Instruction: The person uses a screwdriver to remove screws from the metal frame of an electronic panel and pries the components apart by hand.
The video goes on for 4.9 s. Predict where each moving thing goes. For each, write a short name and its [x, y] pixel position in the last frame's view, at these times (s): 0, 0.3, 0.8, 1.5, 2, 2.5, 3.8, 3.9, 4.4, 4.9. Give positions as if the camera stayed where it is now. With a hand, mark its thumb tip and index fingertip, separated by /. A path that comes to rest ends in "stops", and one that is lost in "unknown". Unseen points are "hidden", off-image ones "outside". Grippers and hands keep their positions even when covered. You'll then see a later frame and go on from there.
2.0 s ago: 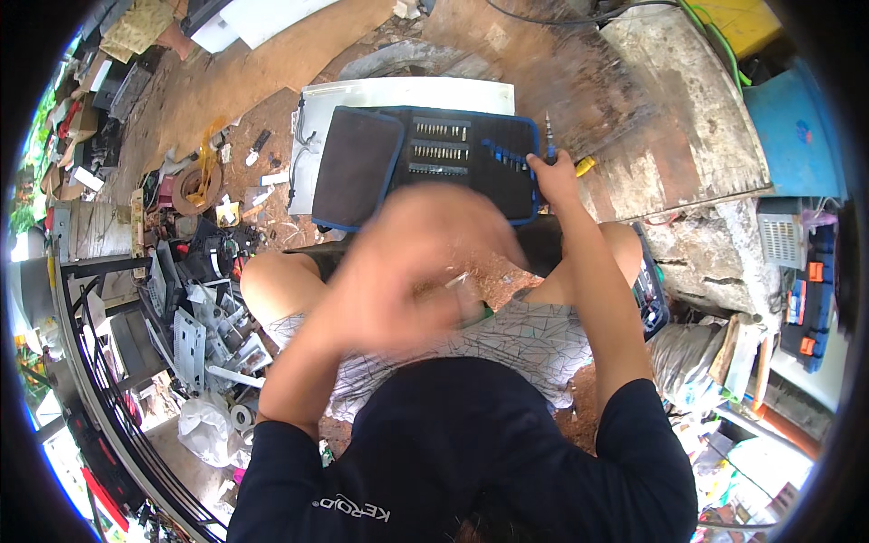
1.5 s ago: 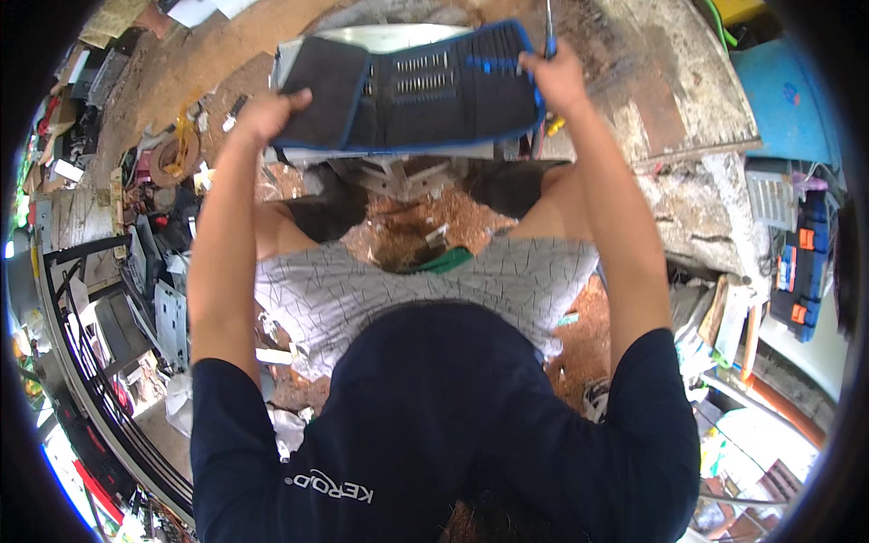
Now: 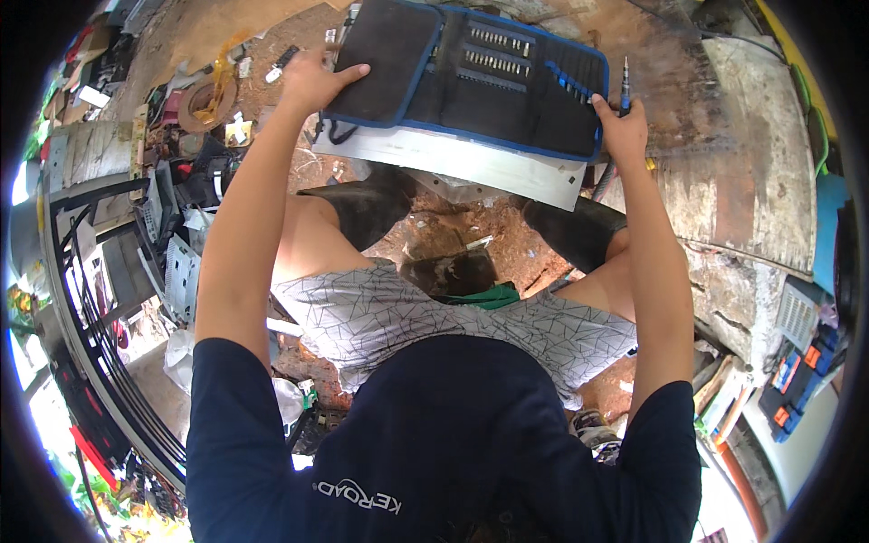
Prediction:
black tool case with blue trim: [468, 75] [474, 79] [436, 74] [445, 82] [451, 56] [452, 61] [435, 76] [435, 81] [428, 97] [428, 97]
blue and black screwdriver: [625, 98] [607, 105] [602, 95] [588, 159] [617, 119] [618, 180] [616, 207] [611, 203] [600, 190] [589, 183]
silver metal display panel: [455, 156] [455, 156] [432, 147] [434, 158] [453, 132] [453, 132] [425, 135] stops
small metal screwdriver bit: [626, 61] [622, 74] [616, 97] [605, 128] [636, 83] [600, 131] hidden hidden hidden hidden
left hand: [360, 70]/[316, 47] [359, 67]/[330, 82] [324, 56]/[309, 65] [334, 72]/[316, 79] [340, 51]/[324, 62] [344, 59]/[320, 74] [540, 150]/[527, 85] [543, 150]/[526, 84] [545, 161]/[527, 85] [545, 161]/[526, 84]
right hand: [591, 96]/[611, 106] [587, 99]/[614, 116] [591, 101]/[613, 102] [570, 166]/[567, 169] [602, 119]/[596, 131] [611, 191]/[612, 195] [621, 213]/[618, 194] [615, 208]/[612, 193] [604, 197]/[601, 185] [594, 186]/[599, 184]

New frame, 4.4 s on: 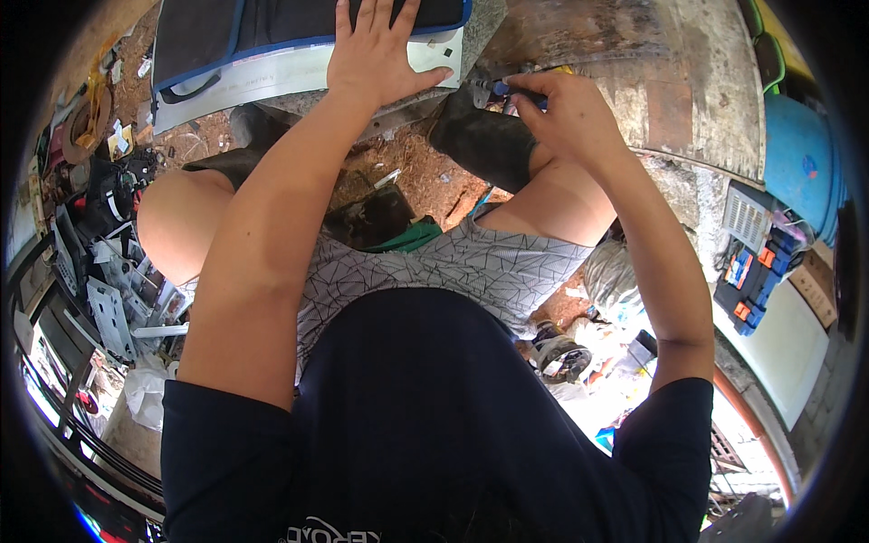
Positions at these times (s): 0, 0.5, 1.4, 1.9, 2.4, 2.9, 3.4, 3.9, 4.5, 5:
blue and black screwdriver: [511, 91] [496, 85] [476, 81] hidden hidden hidden [493, 77] [486, 78] hidden hidden
right hand: [516, 97]/[511, 85] [503, 87]/[508, 85] [502, 93]/[498, 78] [492, 85]/[481, 69] [505, 79]/[509, 71] [505, 89]/[512, 85] [513, 87]/[522, 83] [511, 88]/[519, 87] [490, 80]/[491, 72] [478, 74]/[484, 69]

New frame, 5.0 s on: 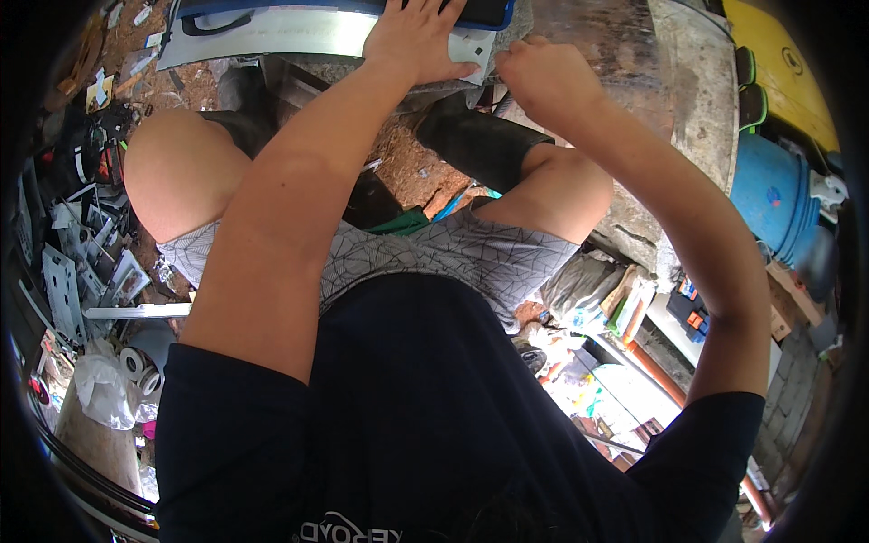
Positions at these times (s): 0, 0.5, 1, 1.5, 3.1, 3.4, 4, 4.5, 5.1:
blue and black screwdriver: hidden hidden hidden hidden [514, 80] [519, 83] [523, 81] [576, 124] [572, 126]
right hand: [509, 76]/[514, 72] [530, 104]/[529, 95] [522, 95]/[524, 96] [517, 90]/[515, 87] [511, 91]/[520, 66] [515, 86]/[511, 59] [531, 86]/[522, 63] [584, 135]/[591, 123] [582, 141]/[588, 130]

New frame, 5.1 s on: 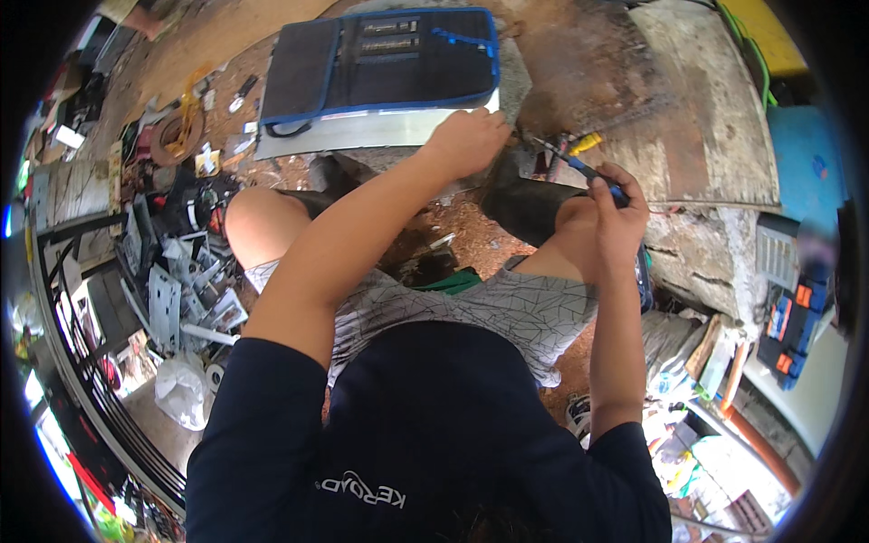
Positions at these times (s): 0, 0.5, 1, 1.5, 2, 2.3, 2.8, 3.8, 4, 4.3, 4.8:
blue and black screwdriver: [584, 168] [584, 167] [497, 151] [544, 93] [567, 75] [561, 76] [552, 78] [550, 77] [548, 76] [547, 78] [468, 81]
small metal screwdriver bit: [538, 140] [537, 137] [433, 133] [380, 68] [406, 30] [406, 31] [404, 34] hidden hidden hidden hidden
left hand: [493, 142]/[492, 138] [495, 187]/[485, 171] [425, 129]/[428, 128] [370, 70]/[367, 68] [404, 28]/[395, 29] [406, 29]/[395, 30] [400, 39]/[395, 34] [397, 37]/[404, 24] [401, 35]/[401, 21] [405, 33]/[405, 20] [335, 107]/[289, 64]
right hand: [596, 180]/[602, 168] [605, 178]/[608, 166] [518, 161]/[515, 145] [562, 106]/[564, 101] [590, 96]/[589, 93] [586, 97]/[585, 94] [577, 95]/[575, 93] [577, 95]/[573, 91] [576, 94]/[573, 90] [576, 96]/[572, 92] [493, 98]/[487, 84]

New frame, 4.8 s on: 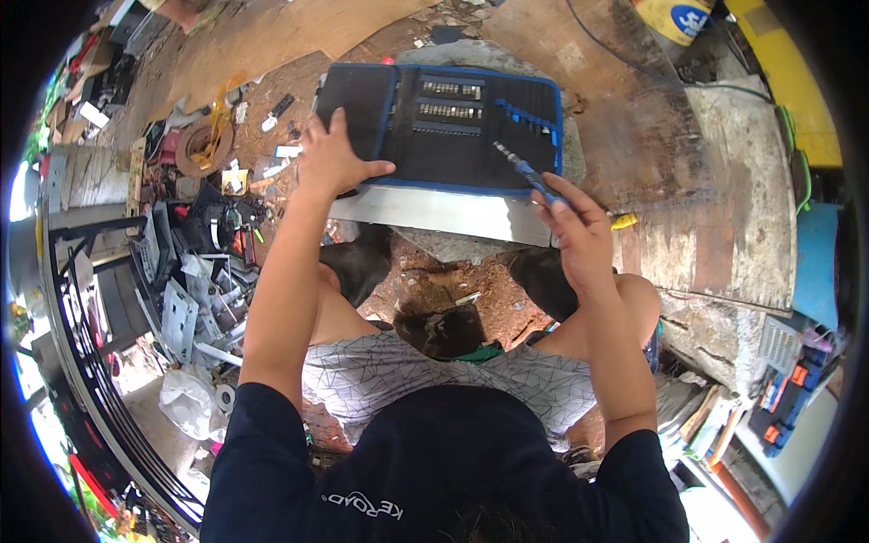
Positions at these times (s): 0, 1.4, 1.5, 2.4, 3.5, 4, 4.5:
black tool case with blue trim: [437, 129] [398, 123] [396, 122] [394, 119] [437, 122] [483, 121] [454, 119]
blue and black screwdriver: [531, 175] [321, 143] [315, 153] [324, 125] hidden hidden hidden
left hand: [382, 166]/[335, 107] [249, 128]/[282, 113] [249, 127]/[281, 112] [249, 128]/[283, 112] [349, 133]/[323, 113] [463, 141]/[424, 99] [447, 133]/[426, 121]
right hand: [554, 202]/[548, 179] [324, 195]/[324, 159] [320, 204]/[319, 167] [331, 170]/[324, 161] [541, 148]/[580, 129] [542, 147]/[551, 133] [473, 136]/[497, 115]

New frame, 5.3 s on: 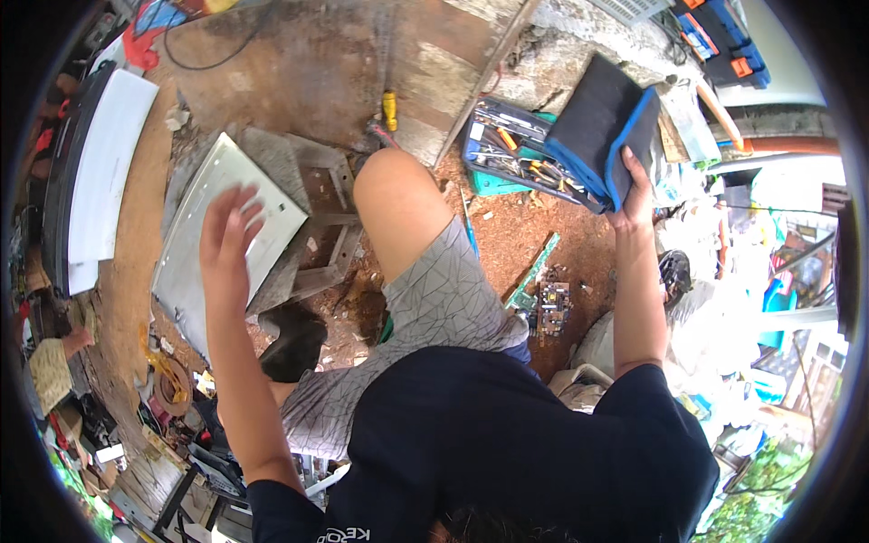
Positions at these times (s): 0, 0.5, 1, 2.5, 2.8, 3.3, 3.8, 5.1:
black tool case with blue trim: [604, 129] [526, 134] [542, 143] hidden hidden hidden hidden hidden
left hand: [233, 207]/[236, 186] [256, 314]/[253, 308] [270, 334]/[262, 329] [209, 326]/[202, 330] [216, 320]/[209, 334] [206, 307]/[198, 327] [201, 302]/[192, 322] [196, 328]/[203, 327]
right hand: [626, 151]/[608, 135] [532, 133]/[527, 132] [552, 147]/[551, 149] [296, 189]/[303, 158] stops

